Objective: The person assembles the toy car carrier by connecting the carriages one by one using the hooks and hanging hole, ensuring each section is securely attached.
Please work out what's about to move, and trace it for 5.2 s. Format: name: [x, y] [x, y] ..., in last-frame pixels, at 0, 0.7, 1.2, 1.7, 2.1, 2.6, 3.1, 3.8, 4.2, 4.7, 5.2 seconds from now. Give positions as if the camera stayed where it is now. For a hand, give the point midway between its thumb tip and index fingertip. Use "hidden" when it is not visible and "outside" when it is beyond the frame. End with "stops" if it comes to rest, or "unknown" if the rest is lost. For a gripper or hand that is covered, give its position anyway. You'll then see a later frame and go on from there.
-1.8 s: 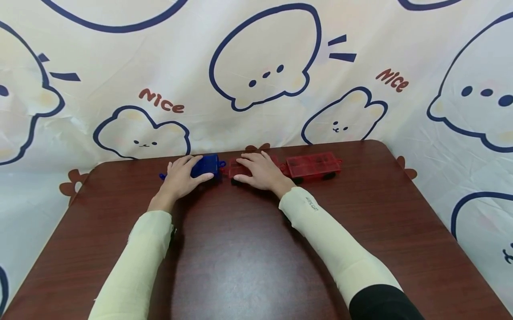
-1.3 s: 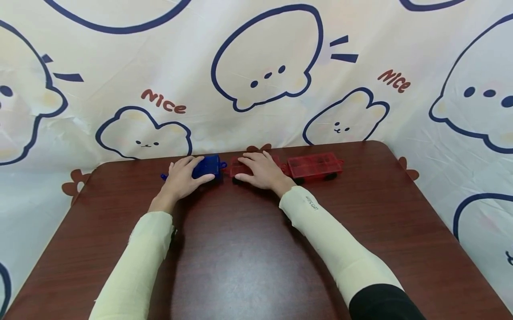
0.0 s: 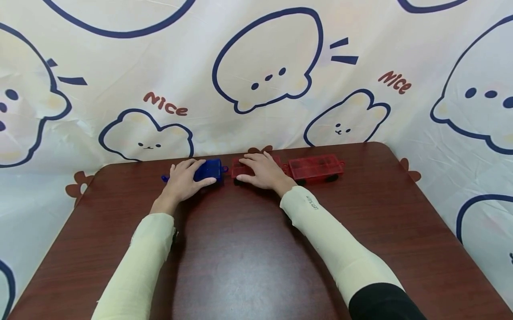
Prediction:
left hand: [204, 169] [205, 170] [205, 170] [206, 170] [209, 170] [215, 168] [216, 168] [222, 166] unknown

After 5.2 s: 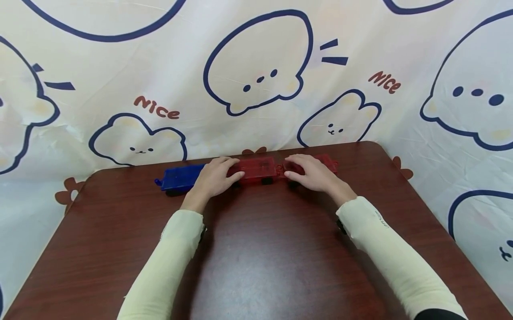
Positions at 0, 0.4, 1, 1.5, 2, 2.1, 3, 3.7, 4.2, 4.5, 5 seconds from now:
left hand: [236, 167] [241, 167] [247, 166] [254, 167] stops

